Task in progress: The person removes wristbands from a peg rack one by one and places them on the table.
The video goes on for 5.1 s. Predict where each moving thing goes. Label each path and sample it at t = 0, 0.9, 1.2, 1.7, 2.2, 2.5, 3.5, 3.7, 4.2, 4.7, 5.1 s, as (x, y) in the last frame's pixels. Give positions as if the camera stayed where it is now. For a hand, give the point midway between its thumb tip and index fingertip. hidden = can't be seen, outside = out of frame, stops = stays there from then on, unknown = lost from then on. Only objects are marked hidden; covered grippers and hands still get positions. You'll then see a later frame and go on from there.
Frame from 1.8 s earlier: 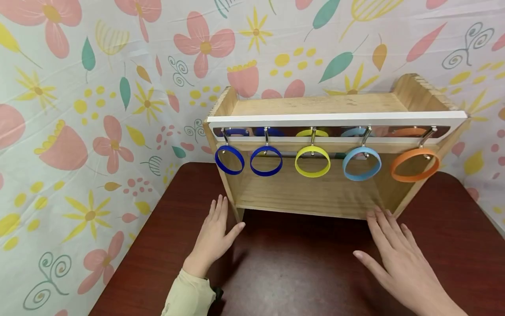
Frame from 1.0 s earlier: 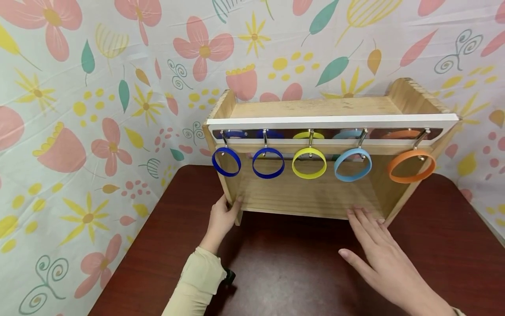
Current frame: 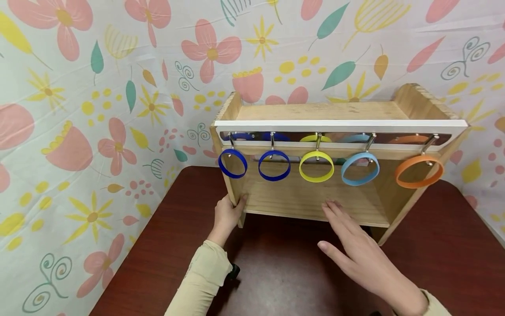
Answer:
dark blue wristband: (233, 163) (233, 163) (233, 163) (233, 163) (233, 163) (233, 163) (231, 164) (233, 164) (231, 169) (235, 176) (240, 184)
right hand: (329, 225) (298, 213) (291, 205) (278, 198) (264, 190) (261, 185) (249, 177) (251, 176) (253, 174) (257, 182) (263, 189)

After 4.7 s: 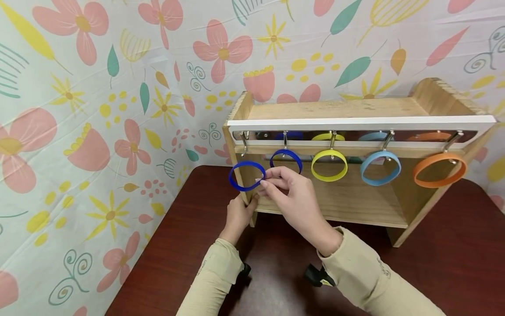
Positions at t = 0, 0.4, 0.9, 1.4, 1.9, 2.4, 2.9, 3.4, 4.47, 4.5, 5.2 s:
dark blue wristband: (248, 176) (252, 184) (262, 191) (268, 199) (273, 204) (277, 210) (278, 218) (278, 223) (279, 240) (279, 240) (278, 251)
right hand: (270, 181) (276, 189) (285, 196) (291, 204) (295, 209) (300, 215) (300, 223) (299, 228) (300, 243) (300, 244) (299, 255)

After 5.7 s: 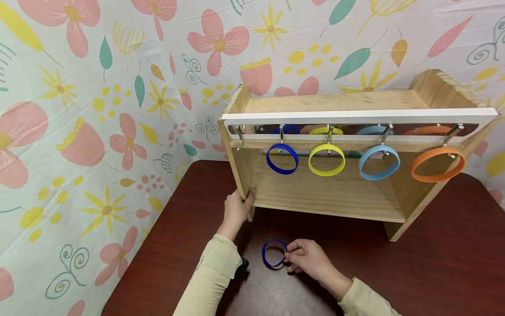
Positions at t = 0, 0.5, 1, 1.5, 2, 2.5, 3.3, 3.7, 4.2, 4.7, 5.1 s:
right hand: (294, 255) (294, 257) (294, 258) (294, 257) (296, 253) (294, 232) (301, 200) (303, 185) (303, 174) (299, 177) (296, 178)

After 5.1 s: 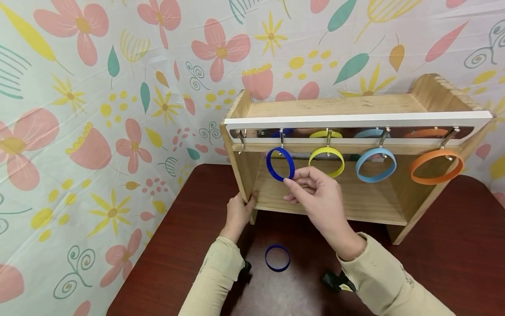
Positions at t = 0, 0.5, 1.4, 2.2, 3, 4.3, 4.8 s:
dark blue wristband: (280, 164) (276, 165) (280, 179) (288, 191) (298, 205) (309, 227) (310, 234)
right hand: (296, 180) (297, 177) (303, 189) (310, 201) (320, 212) (330, 235) (330, 242)

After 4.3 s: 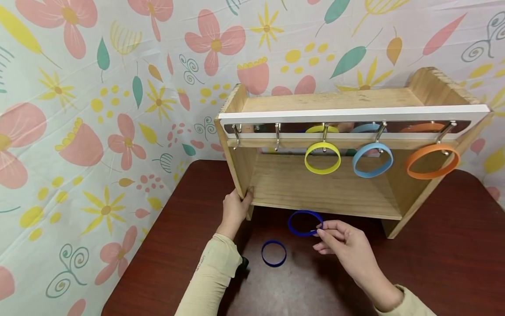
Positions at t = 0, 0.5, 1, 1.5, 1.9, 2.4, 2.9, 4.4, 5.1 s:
dark blue wristband: (305, 223) (306, 230) (302, 240) (301, 249) (299, 256) stops
right hand: (326, 231) (326, 238) (322, 245) (319, 252) (318, 259) (319, 259) (322, 245) (339, 202) (343, 183)

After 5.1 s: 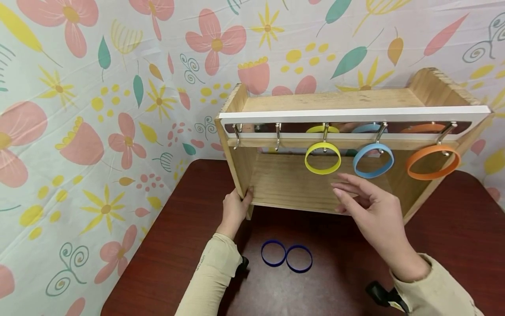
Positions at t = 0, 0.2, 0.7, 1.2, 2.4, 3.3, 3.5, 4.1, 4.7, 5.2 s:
yellow wristband: (323, 158) (323, 158) (323, 158) (323, 158) (324, 162) (326, 175) (327, 179) (335, 185) (338, 194) (341, 202)
right hand: (344, 184) (345, 181) (345, 175) (341, 171) (347, 174) (349, 186) (351, 190) (359, 197) (362, 206) (366, 214)

